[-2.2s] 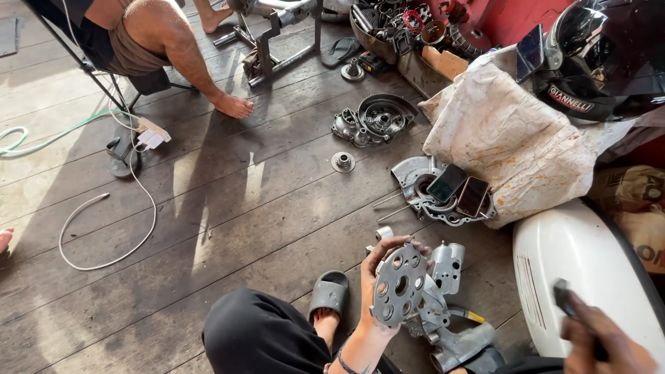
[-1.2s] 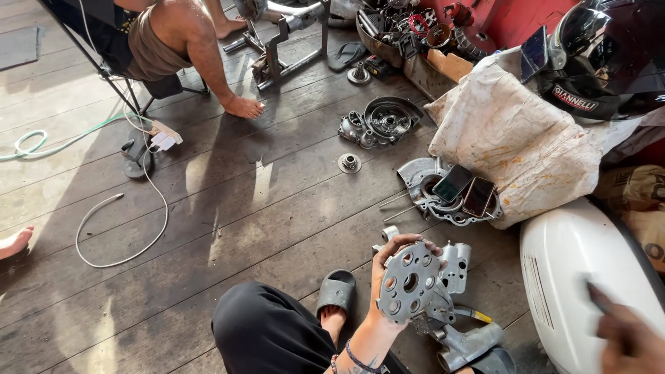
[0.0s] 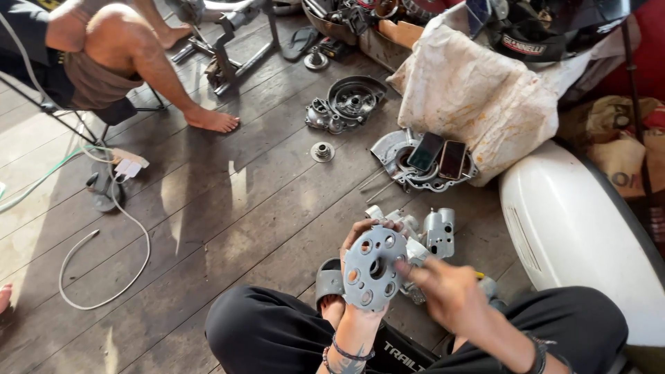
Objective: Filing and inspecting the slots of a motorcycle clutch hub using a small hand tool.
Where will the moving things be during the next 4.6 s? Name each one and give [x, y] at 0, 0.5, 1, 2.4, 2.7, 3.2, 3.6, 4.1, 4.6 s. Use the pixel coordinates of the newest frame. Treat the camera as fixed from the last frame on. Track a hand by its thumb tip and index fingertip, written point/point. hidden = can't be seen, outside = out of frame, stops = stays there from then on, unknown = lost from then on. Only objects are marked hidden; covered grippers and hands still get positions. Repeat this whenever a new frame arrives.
round perforated metal clutch hub: [375, 268] [380, 263] [350, 263] [364, 263] [361, 259] [361, 257] [365, 259] [362, 263] [361, 266]
small dark hand file: [414, 273] [422, 250] [381, 286] [399, 260] [394, 271] [397, 268] [399, 259] [396, 258] [400, 252]
left hand: [376, 237]/[376, 225] [376, 235]/[380, 220] [339, 242]/[344, 222] [360, 239]/[362, 222] [351, 237]/[358, 218] [355, 230]/[357, 217] [365, 233]/[362, 219] [366, 236]/[356, 208] [356, 242]/[351, 225]
right hand: [432, 275]/[401, 263] [439, 261]/[421, 243] [413, 289]/[376, 282] [420, 268]/[397, 263] [418, 282]/[385, 260] [402, 281]/[385, 267] [404, 265]/[399, 268] [407, 268]/[391, 254] [414, 262]/[393, 245]

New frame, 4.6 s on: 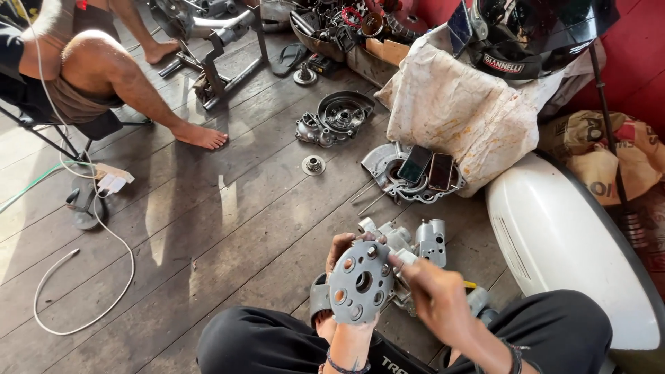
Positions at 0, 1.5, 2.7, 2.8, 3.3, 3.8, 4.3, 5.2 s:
round perforated metal clutch hub: [362, 280] [352, 277] [383, 277] [380, 277] [383, 274] [381, 272] [382, 273] [437, 256]
small dark hand file: [399, 265] [393, 266] [416, 251] [395, 275] [402, 269] [395, 274] [416, 254] [485, 249]
left hand: [355, 256]/[351, 239] [339, 266]/[337, 235] [383, 249]/[379, 243] [376, 244]/[377, 242] [382, 243]/[383, 243] [380, 233]/[392, 234] [373, 237]/[384, 227] [404, 247]/[429, 212]
right hand: [413, 275]/[393, 258] [404, 275]/[386, 259] [416, 251]/[412, 243] [398, 277]/[394, 269] [403, 275]/[403, 280] [401, 281]/[392, 276] [409, 261]/[409, 258] [464, 237]/[462, 240]

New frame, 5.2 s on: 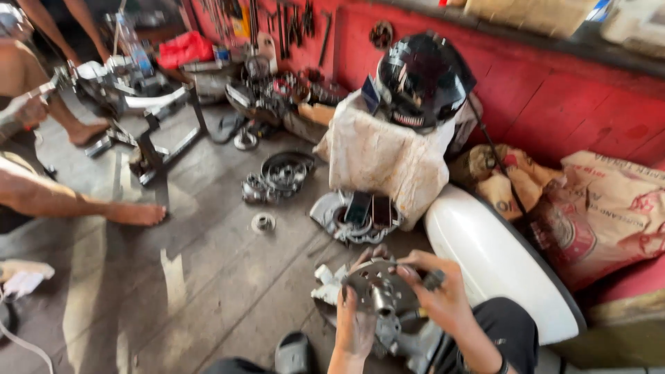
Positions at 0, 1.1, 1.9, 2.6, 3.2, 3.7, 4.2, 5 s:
round perforated metal clutch hub: [381, 290] [333, 293] [331, 298] stops
small dark hand file: [418, 275] [360, 313] [360, 319] [361, 322] [361, 330] [361, 325] [362, 327] [355, 339]
left hand: [351, 287]/[368, 251] [304, 298]/[316, 271] [307, 310]/[317, 277] [305, 306]/[314, 276] [304, 317]/[315, 280] [344, 325]/[311, 317] [313, 311]/[321, 265] [306, 314]/[324, 269]
right hand: [399, 268]/[398, 271] [363, 320]/[358, 321] [362, 325]/[357, 327] [365, 325]/[355, 326] [366, 333]/[354, 334] [361, 326]/[360, 331] [365, 326]/[350, 321] [349, 340]/[343, 328]

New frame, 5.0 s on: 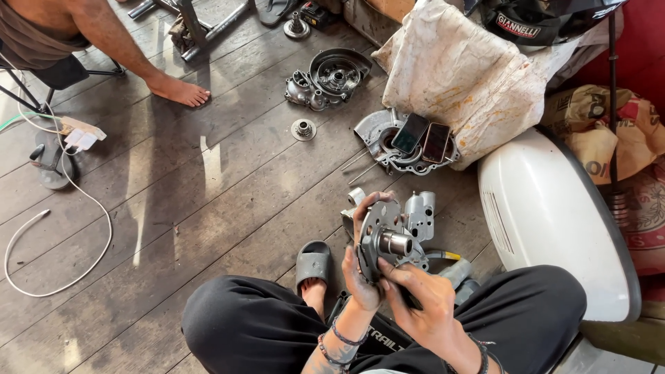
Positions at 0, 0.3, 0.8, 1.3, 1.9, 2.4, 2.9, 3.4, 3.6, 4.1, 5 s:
round perforated metal clutch hub: [381, 240] [380, 241] [378, 240] [366, 237] [360, 248] [348, 243] [364, 249] [366, 247] [369, 247] [360, 245] [387, 256]
small dark hand file: [393, 280] [393, 283] [388, 279] [383, 280] [382, 287] [375, 277] [387, 278] [434, 260] [420, 266] [412, 245] [425, 256]
left hand: [349, 247]/[377, 201] [355, 252]/[375, 199] [352, 258]/[370, 203] [339, 255]/[357, 196] [335, 274]/[353, 216] [323, 261]/[342, 201] [341, 268]/[365, 205] [344, 257]/[365, 201] [352, 261]/[368, 200] [343, 266]/[348, 202] [372, 278]/[383, 211]
right hand: [387, 280]/[382, 266] [389, 282]/[386, 271] [383, 285]/[383, 278] [384, 288]/[383, 283] [377, 297]/[374, 287] [374, 290]/[372, 282] [384, 279]/[381, 277] [419, 262]/[408, 258] [406, 271]/[399, 276] [409, 249]/[408, 247] [418, 255]/[418, 257]

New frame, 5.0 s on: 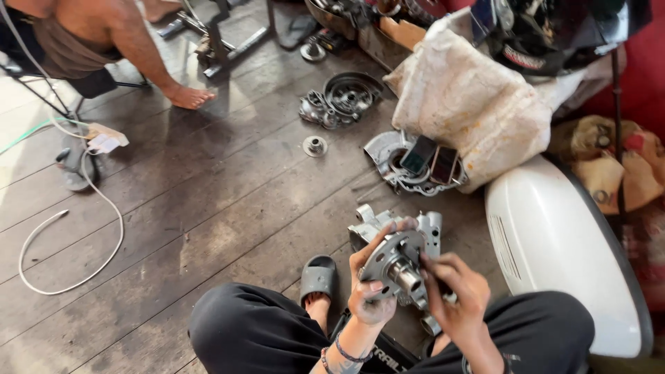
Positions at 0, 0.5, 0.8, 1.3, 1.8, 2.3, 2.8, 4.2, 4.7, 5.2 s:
round perforated metal clutch hub: [395, 266] [396, 267] [395, 264] [399, 261] [399, 260] [406, 264] [418, 265] [408, 264] [402, 264] [401, 266]
small dark hand file: [431, 270] [432, 269] [439, 266] [443, 261] [439, 262] [445, 261] [477, 240] [512, 232] [430, 281] [429, 269]
left hand: [380, 286]/[393, 223] [377, 278]/[395, 226] [378, 278]/[393, 223] [384, 280]/[397, 229] [385, 278]/[393, 230] [390, 281]/[404, 232] [408, 286]/[422, 234] [373, 271]/[396, 246] [361, 269]/[399, 230] [369, 277]/[398, 233]
right hand: [424, 269]/[424, 271] [426, 268]/[430, 272] [427, 266]/[430, 266] [435, 261]/[439, 266] [431, 259]/[427, 256] [439, 257]/[438, 260] [452, 247]/[450, 241] [486, 241]/[503, 233] [426, 288]/[424, 280] [425, 274]/[429, 278]

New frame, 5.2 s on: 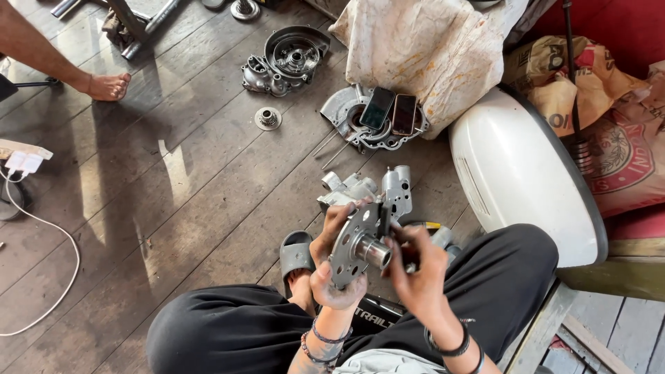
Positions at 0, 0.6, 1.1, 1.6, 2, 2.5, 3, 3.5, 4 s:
round perforated metal clutch hub: [357, 245] [351, 246] [348, 237] [336, 232] [351, 229] [349, 233] [355, 235] [345, 229] [363, 237]
small dark hand file: [393, 236] [387, 236] [387, 253] [374, 257] [386, 256] [376, 266] [387, 268] [373, 278] [373, 275]
left hand: [324, 265]/[350, 209] [351, 271]/[321, 269] [338, 260]/[331, 200] [304, 243]/[317, 190] [313, 235]/[342, 190] [315, 243]/[334, 197] [315, 236]/[344, 195] [312, 230]/[333, 193] [328, 240]/[353, 201]
right hand: [390, 242]/[394, 245] [381, 248]/[385, 247] [375, 258]/[380, 261] [375, 259]/[378, 262] [376, 254]/[379, 255] [367, 268]/[367, 267] [385, 274]/[380, 263] [372, 284]/[356, 271] [373, 278]/[359, 264]

